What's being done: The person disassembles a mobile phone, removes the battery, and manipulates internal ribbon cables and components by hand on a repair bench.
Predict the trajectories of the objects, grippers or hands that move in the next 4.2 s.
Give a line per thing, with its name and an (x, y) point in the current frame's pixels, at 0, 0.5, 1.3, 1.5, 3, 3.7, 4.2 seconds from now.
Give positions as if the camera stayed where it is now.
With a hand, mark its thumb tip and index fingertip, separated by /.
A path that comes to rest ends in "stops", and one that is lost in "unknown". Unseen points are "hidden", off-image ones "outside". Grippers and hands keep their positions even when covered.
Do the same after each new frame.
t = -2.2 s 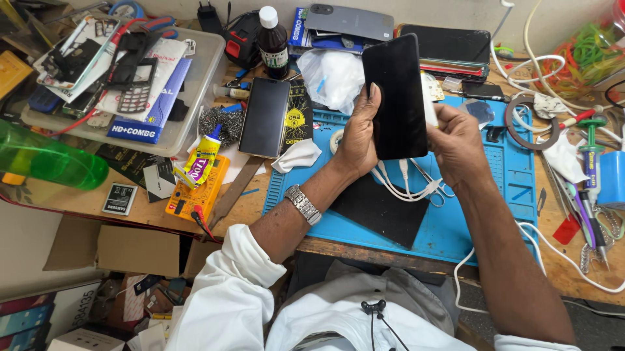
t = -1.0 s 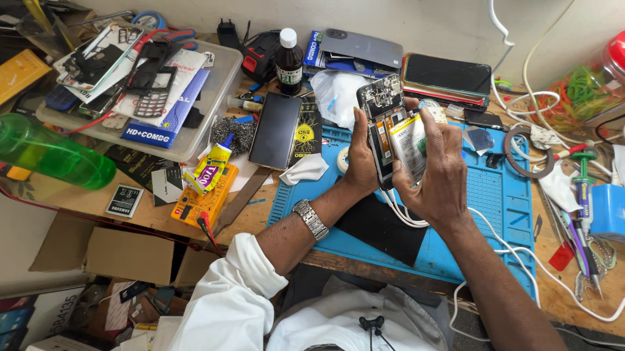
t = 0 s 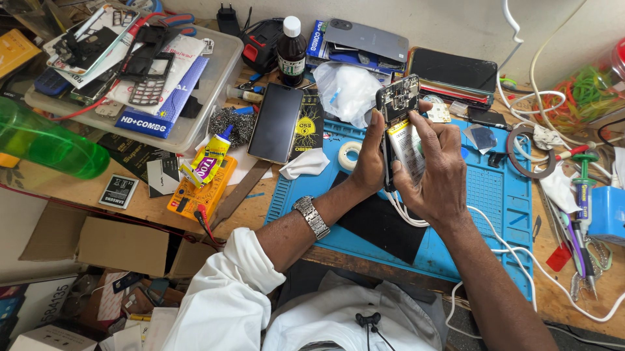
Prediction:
opened smartphone body: (401, 132) (414, 134) (417, 140) (415, 138) (401, 133) (404, 133) (397, 131)
white and yellow phone battery: (406, 150) (424, 146) (425, 153) (426, 149) (410, 154) (409, 154) (403, 149)
left hand: (371, 113)/(422, 110) (398, 113)/(424, 99) (419, 117)/(409, 98) (417, 119)/(403, 96) (375, 115)/(419, 107) (380, 117)/(423, 110) (376, 112)/(417, 107)
right hand: (400, 168)/(415, 115) (420, 163)/(422, 114) (420, 155)/(405, 140) (421, 151)/(414, 135) (401, 168)/(414, 118) (397, 169)/(411, 119) (388, 157)/(412, 116)

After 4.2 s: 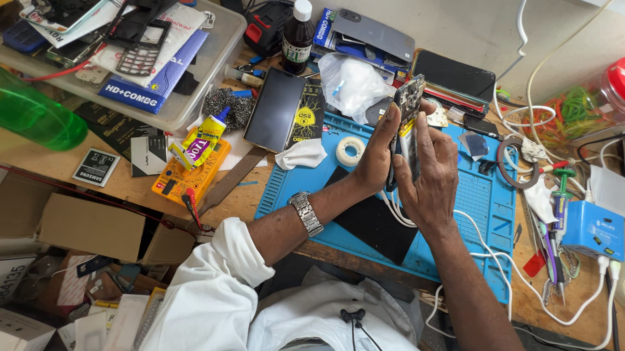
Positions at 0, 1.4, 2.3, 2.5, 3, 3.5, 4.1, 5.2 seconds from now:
opened smartphone body: (406, 131) (468, 127) (480, 120) (482, 119) (485, 122) (485, 125) (454, 122) (456, 126)
black display panel with green backing: hidden (468, 126) (480, 118) (482, 118) (486, 121) (485, 124) (434, 115) (443, 125)
white multi-head charging cable: (410, 224) (435, 231) (445, 216) (446, 216) (447, 218) (449, 220) (443, 216) (441, 216)
left hand: (388, 109)/(428, 109) (452, 138)/(442, 88) (453, 185)/(453, 116) (453, 182)/(453, 116) (453, 185)/(452, 118) (456, 184)/(451, 117) (448, 158)/(428, 104) (448, 164)/(435, 103)
right hand: (394, 157)/(422, 117) (507, 139)/(469, 122) (517, 134)/(462, 123) (519, 134)/(464, 120) (522, 135)/(467, 120) (519, 138)/(470, 120) (462, 135)/(460, 123) (457, 141)/(457, 127)

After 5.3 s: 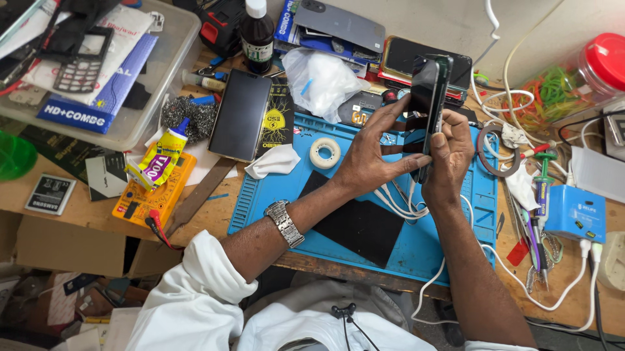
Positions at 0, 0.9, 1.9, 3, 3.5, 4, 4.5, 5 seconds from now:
opened smartphone body: (435, 117) (432, 116) (434, 121) (414, 113) (384, 109) (382, 117) (377, 115) (405, 113)
black display panel with green backing: (422, 118) (425, 114) (434, 120) (412, 113) hidden hidden hidden (405, 113)
white multi-head charging cable: (420, 214) (412, 210) (410, 220) (412, 216) (394, 217) (407, 219) (402, 220) (408, 214)
left hand: (428, 162)/(412, 94) (429, 162)/(410, 99) (399, 127)/(402, 99) (406, 133)/(406, 96) (352, 109)/(394, 101) (347, 104)/(397, 103) (346, 102)/(393, 102) (387, 121)/(382, 90)
right hand: (437, 137)/(437, 117) (441, 136)/(432, 114) (468, 128)/(421, 120) (412, 141)/(418, 121) (366, 160)/(394, 113) (383, 148)/(396, 123) (376, 155)/(383, 130) (412, 136)/(411, 115)

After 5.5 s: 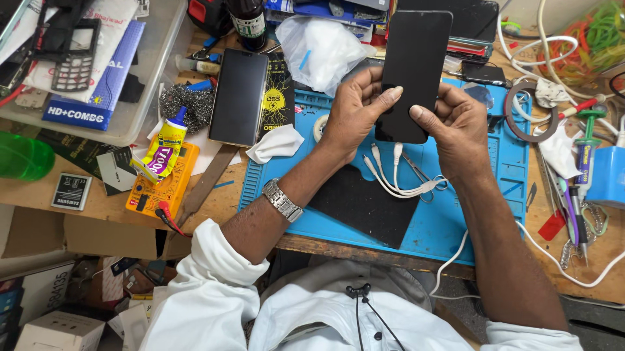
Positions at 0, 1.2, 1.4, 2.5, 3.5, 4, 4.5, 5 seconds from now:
opened smartphone body: (413, 78) (389, 80) (374, 81) (422, 108) (426, 124) (423, 128) (427, 124) (410, 107)
black display panel with green backing: (413, 77) (388, 79) (375, 80) (427, 107) (434, 124) (429, 127) (434, 123) (413, 106)
white multi-head charging cable: (427, 187) (415, 194) (416, 191) (426, 209) (421, 214) (417, 219) (418, 218) (424, 211)
left hand: (400, 91)/(403, 76) (352, 62)/(407, 67) (334, 58)/(404, 65) (413, 86)/(450, 97) (420, 98)/(453, 116) (408, 95)/(454, 112) (411, 98)/(453, 110) (386, 82)/(433, 97)
right hand: (412, 111)/(416, 86) (395, 134)/(394, 91) (386, 127)/(404, 85) (471, 94)/(510, 43) (467, 90)/(490, 51) (478, 88)/(486, 67) (484, 79)/(496, 62) (459, 84)/(477, 62)

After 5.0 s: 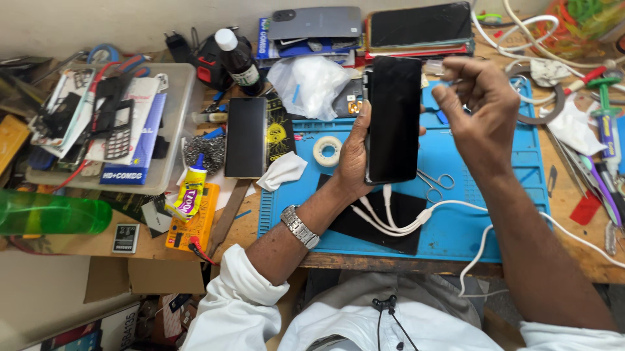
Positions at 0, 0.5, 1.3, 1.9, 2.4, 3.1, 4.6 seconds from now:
opened smartphone body: (392, 121) (349, 115) (341, 110) (338, 109) (335, 110) (341, 100) (334, 96)
black display panel with green backing: (394, 120) (364, 102) (386, 87) (387, 86) (387, 87) (390, 82) (364, 99)
white multi-head charging cable: (424, 216) (420, 204) (413, 197) (406, 196) (399, 193) (400, 191) (461, 181)
left hand: (364, 104)/(412, 109) (337, 109)/(373, 102) (317, 119)/(351, 87) (322, 125)/(348, 90) (322, 129)/(346, 89) (368, 122)/(348, 80) (374, 114)/(370, 100)
right hand: (432, 93)/(445, 70) (368, 158)/(385, 94) (373, 157)/(396, 92) (374, 160)/(395, 94) (374, 161)/(394, 104) (365, 157)/(398, 105) (363, 159)/(394, 107)

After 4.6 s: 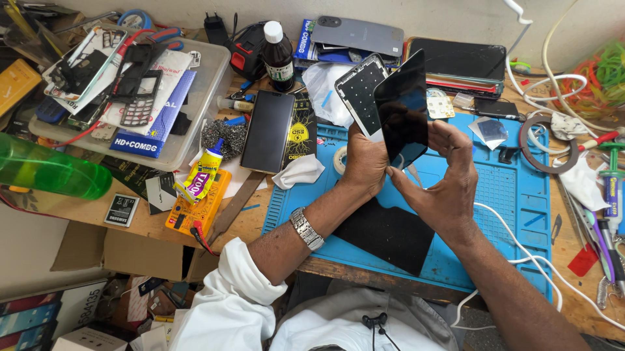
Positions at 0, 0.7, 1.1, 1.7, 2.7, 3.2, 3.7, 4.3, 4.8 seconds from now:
opened smartphone body: (369, 103) (384, 109) (382, 107) (377, 113) (375, 123) (377, 122) (380, 124) (363, 108) (364, 113)
black display panel with green backing: (403, 111) (476, 125) (479, 129) (378, 104) (375, 119) (377, 117) (380, 120) (363, 102) (365, 105)
white multi-head charging cable: (484, 208) (393, 192) (389, 192) hidden (439, 220) (438, 220) (439, 222) (437, 208) (439, 208)
left hand: (407, 129)/(404, 113) (371, 150)/(401, 103) (371, 152)/(395, 104) (357, 114)/(398, 100) (337, 98)/(387, 97) (338, 97)/(385, 97) (341, 99)/(387, 98) (329, 100)/(381, 85) (336, 121)/(386, 90)
right hand: (389, 170)/(435, 124) (405, 177)/(476, 132) (407, 177)/(465, 137) (378, 170)/(400, 130) (408, 149)/(410, 142) (412, 151)/(420, 135) (416, 150)/(419, 144) (426, 142)/(427, 126) (421, 147)/(424, 121)

